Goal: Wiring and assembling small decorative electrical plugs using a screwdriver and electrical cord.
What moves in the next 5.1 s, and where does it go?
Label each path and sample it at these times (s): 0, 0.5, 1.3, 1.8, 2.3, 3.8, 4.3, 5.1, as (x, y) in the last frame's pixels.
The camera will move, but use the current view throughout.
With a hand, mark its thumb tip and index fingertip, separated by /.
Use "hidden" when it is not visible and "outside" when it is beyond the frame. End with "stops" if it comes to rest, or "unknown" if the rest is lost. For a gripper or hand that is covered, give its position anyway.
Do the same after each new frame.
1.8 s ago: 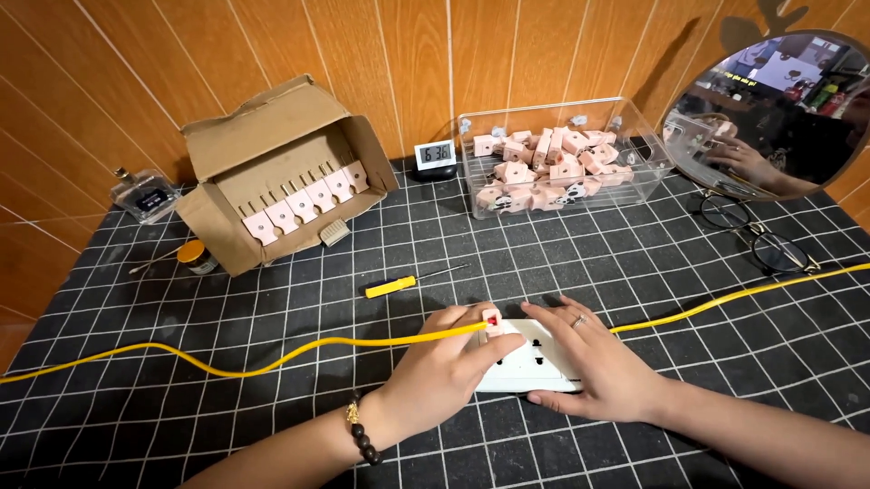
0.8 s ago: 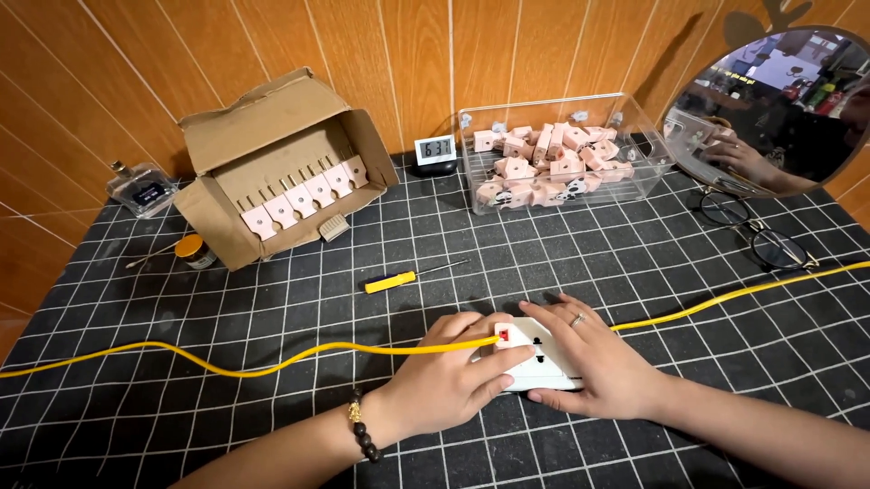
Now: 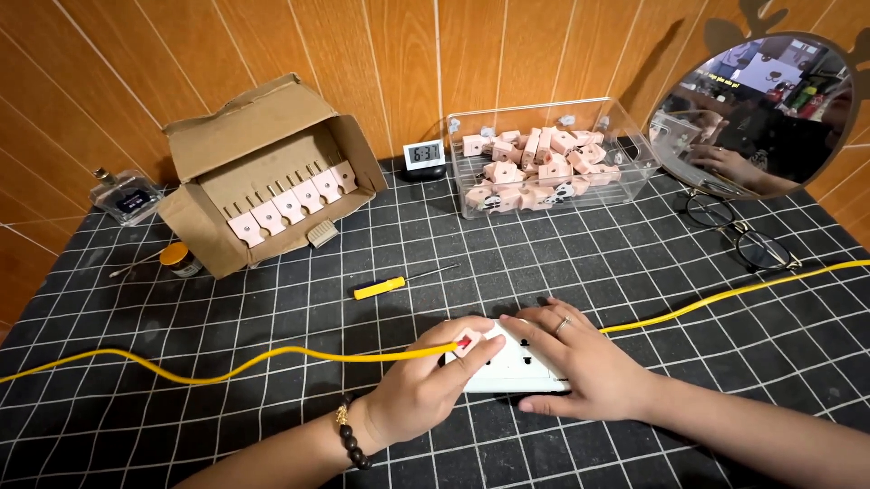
white power strip: (519, 363) (524, 366) (671, 251) (691, 242) stops
yellow electrical cord: (224, 378) (234, 378) (222, 366) (223, 369) (269, 334) (280, 342) (283, 343) (276, 337)
yellow screwdriver: (396, 284) (396, 284) (396, 284) (396, 284) (396, 284) (444, 301) stops
pink plug body: (466, 342) (485, 335) (465, 309) (476, 320) (533, 281) (523, 285) stops
left hand: (474, 360)/(501, 340) (491, 355)/(514, 338) (487, 355)/(493, 304) (500, 372)/(506, 316) (491, 375)/(498, 344) (432, 309)/(462, 290) (446, 314)/(454, 291) (442, 317)/(452, 293)
right hand: (520, 408)/(504, 320) (522, 395)/(504, 323) (661, 276)/(695, 244) (505, 308)/(486, 352) (543, 270)/(519, 277) (536, 272)/(499, 269) (533, 274)/(503, 269) (530, 283)/(510, 262)

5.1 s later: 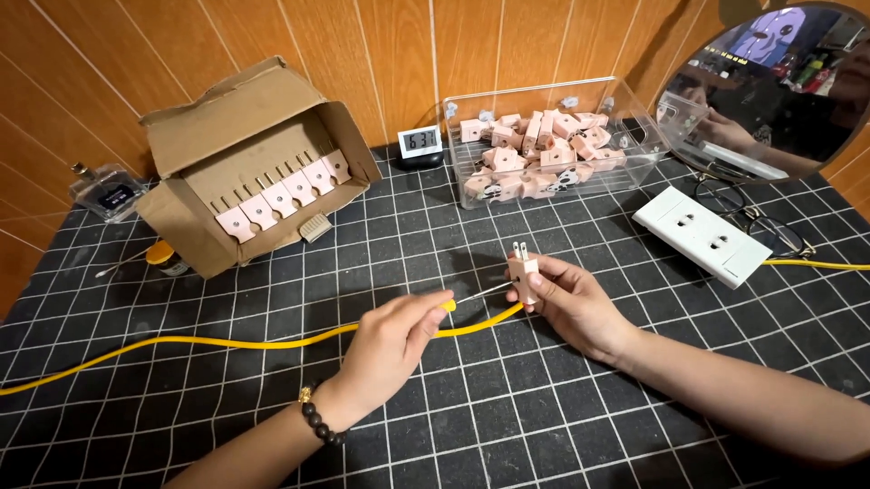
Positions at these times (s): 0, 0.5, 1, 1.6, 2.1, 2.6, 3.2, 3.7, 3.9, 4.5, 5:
yellow electrical cord: (265, 345) (262, 339) (262, 339) (262, 339) (262, 339) (267, 339) (269, 337) (259, 337) (253, 338) (246, 344) (246, 342)
right hand: (531, 281)/(510, 258) (540, 291)/(553, 250) outside outside (510, 307)/(525, 261) (533, 298)/(514, 262) (542, 281)/(515, 259) (529, 297)/(520, 262) stops

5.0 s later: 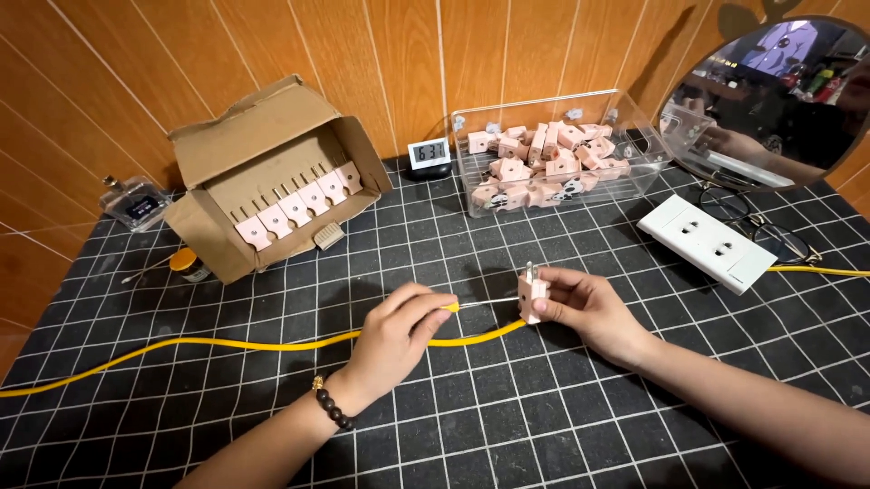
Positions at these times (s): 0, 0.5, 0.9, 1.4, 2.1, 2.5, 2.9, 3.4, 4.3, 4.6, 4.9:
yellow screwdriver: (450, 307) (447, 314) (448, 309) (451, 308) (449, 314) (451, 313) (445, 313) (447, 310) (464, 348) (465, 352) (472, 367)
pink plug body: (533, 297) (533, 297) (534, 297) (533, 296) (531, 298) (532, 296) (531, 299) (545, 297) (589, 257) (626, 297) (626, 297)
pink plug cover: hidden hidden hidden hidden hidden hidden hidden (538, 294) (578, 270) (585, 269) (585, 269)
metal plug prong: hidden hidden hidden hidden hidden hidden hidden hidden (533, 270) (533, 270) (543, 292)
metal plug prong: hidden hidden hidden hidden hidden hidden hidden hidden (526, 271) (526, 271) (535, 297)
left hand: (446, 313)/(457, 304) (448, 312)/(459, 300) (455, 319)/(459, 300) (447, 311)/(457, 299) (441, 311)/(452, 302) (448, 313)/(454, 300) (449, 314)/(454, 292) (445, 314)/(454, 298) (463, 354)/(460, 337) (461, 354)/(460, 339) (456, 365)/(464, 350)
right hand: (533, 301)/(525, 272) (533, 302)/(526, 273) (532, 306)/(524, 277) (529, 302)/(522, 275) (530, 307)/(523, 278) (530, 304)/(523, 277) (529, 306)/(522, 278) (534, 296)/(536, 282) (572, 250)/(569, 242) (564, 261)/(565, 239) (548, 292)/(534, 295)

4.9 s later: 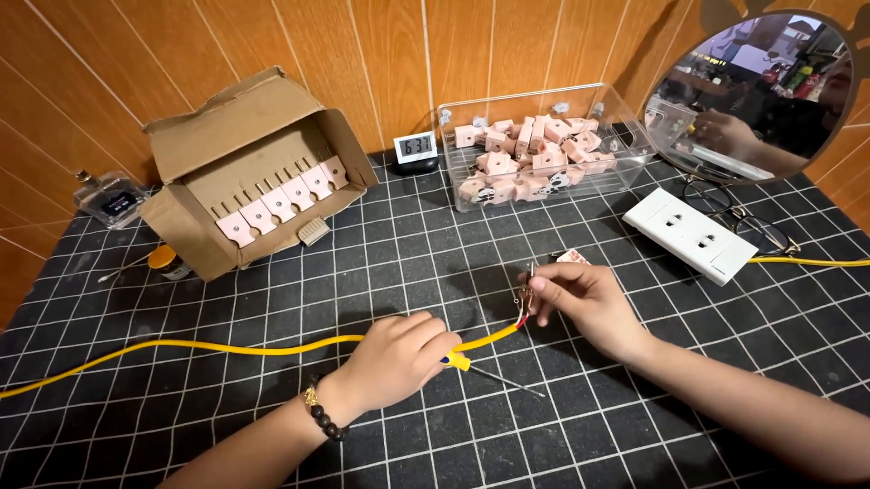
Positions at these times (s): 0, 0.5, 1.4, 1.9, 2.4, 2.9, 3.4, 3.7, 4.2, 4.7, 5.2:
yellow screwdriver: (459, 361) (445, 314) (446, 322) (460, 343) (460, 342) (446, 369) (448, 369) (439, 327) (435, 318) (443, 317) (444, 316)
metal plug prong: (530, 285) (524, 284) (524, 292) (515, 302) (520, 289) (524, 288) (522, 298) stops
metal plug prong: (522, 291) (516, 283) (518, 289) (510, 302) (509, 283) (512, 287) (505, 278) stops
left hand: (443, 360)/(452, 345) (443, 325)/(453, 303) (445, 334)/(453, 306) (451, 339)/(467, 321) (459, 354)/(478, 328) (458, 354)/(453, 348) (465, 372)/(460, 347) (452, 338)/(443, 320) (436, 323)/(451, 316) (448, 328)/(456, 305) (438, 316)/(449, 308)
right hand: (534, 285)/(520, 289) (533, 279)/(526, 263) (533, 297)/(525, 285) (523, 311)/(513, 299) (536, 292)/(526, 280) (540, 283)/(530, 273) (530, 301)/(517, 292) (531, 298)/(517, 290) (525, 295)/(515, 291) stops

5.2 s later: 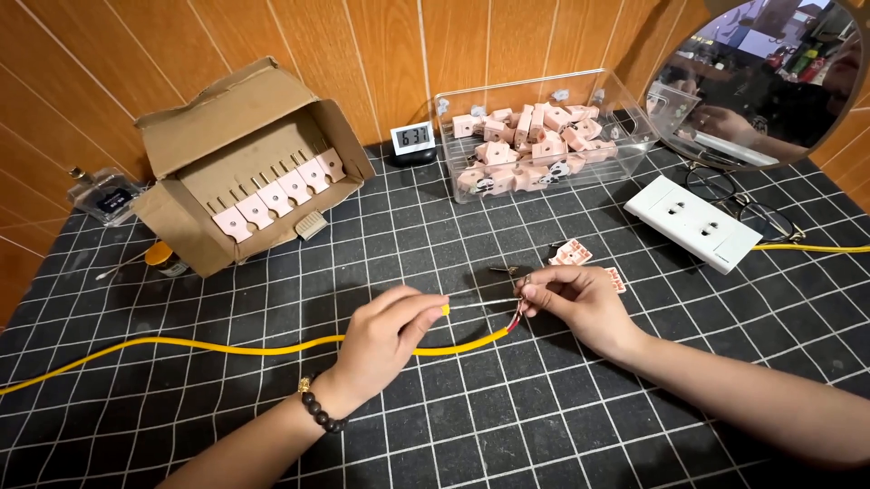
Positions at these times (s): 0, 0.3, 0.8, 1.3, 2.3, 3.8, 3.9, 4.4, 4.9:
yellow electrical cord: (258, 350) (259, 352) (260, 353) (256, 354) (223, 298) stops
yellow screwdriver: (443, 310) (440, 310) (457, 353) (458, 358) (454, 425) (452, 408) (453, 408) (436, 349) (445, 292)
pink plug body: (614, 280) (614, 280) (614, 280) (614, 280) (614, 280) (505, 367) (505, 366) (519, 321) (538, 281)
metal plug prong: (523, 289) (523, 290) (524, 288) (526, 288) (502, 378) (498, 360) (498, 358) (499, 308) (520, 272)
left hand: (437, 309)/(448, 301) (442, 314)/(449, 299) (461, 356)/(456, 335) (461, 339)/(454, 337) (484, 380)/(492, 370) (473, 360)/(487, 355) (468, 356)/(487, 356) (466, 338)/(464, 312) (432, 310)/(443, 275)
right hand: (521, 289)/(516, 287) (524, 284)/(517, 282) (534, 281)/(522, 277) (537, 277)/(524, 276) (537, 362)/(523, 338) (500, 376)/(488, 380) (499, 376)/(485, 380) (511, 332)/(501, 326) (528, 286)/(524, 267)

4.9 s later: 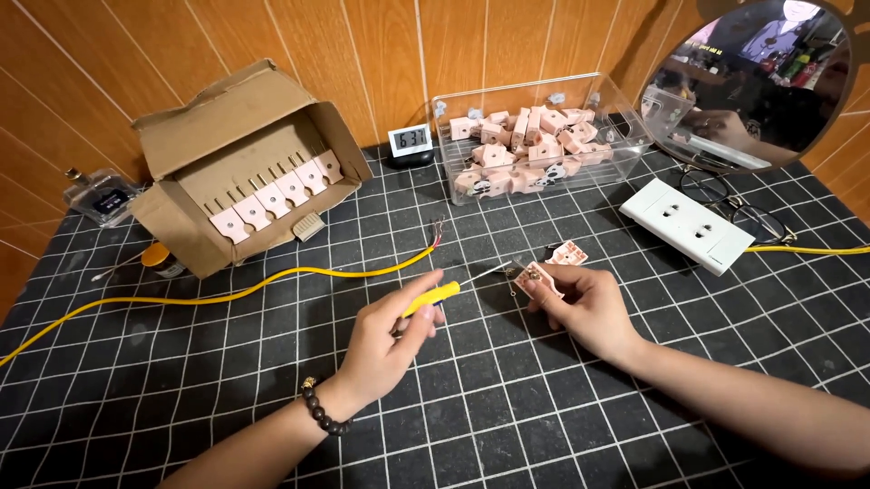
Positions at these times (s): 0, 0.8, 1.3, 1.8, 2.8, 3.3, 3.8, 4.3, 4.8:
yellow screwdriver: (443, 292) (446, 321) (467, 331) (463, 329) (426, 288) (426, 294) (425, 369) (427, 399) (437, 399)
pink plug body: (536, 281) (535, 288) (528, 290) (525, 291) (547, 261) (537, 271) (527, 314) (502, 345) (495, 358)
metal plug prong: (518, 273) (517, 281) (514, 285) (513, 286) (546, 245) (534, 250) (515, 290) (492, 325) (483, 341)
metal plug prong: (502, 270) (502, 270) (502, 270) (502, 270) (502, 270) (502, 270) (472, 319) (480, 351) (482, 356)
left hand: (431, 310)/(441, 275) (451, 330)/(455, 312) (476, 356)/(467, 318) (465, 343)/(471, 325) (430, 296)/(433, 273) (441, 302)/(437, 279) (458, 342)/(469, 305) (462, 353)/(473, 344) (463, 356)/(477, 347)
right hand: (525, 287)/(521, 268) (525, 296)/(521, 284) (519, 304)/(515, 287) (519, 303)/(518, 287) (545, 257)/(528, 271) (539, 257)/(515, 266) (526, 312)/(493, 317) (500, 346)/(489, 358) (494, 365)/(487, 375)

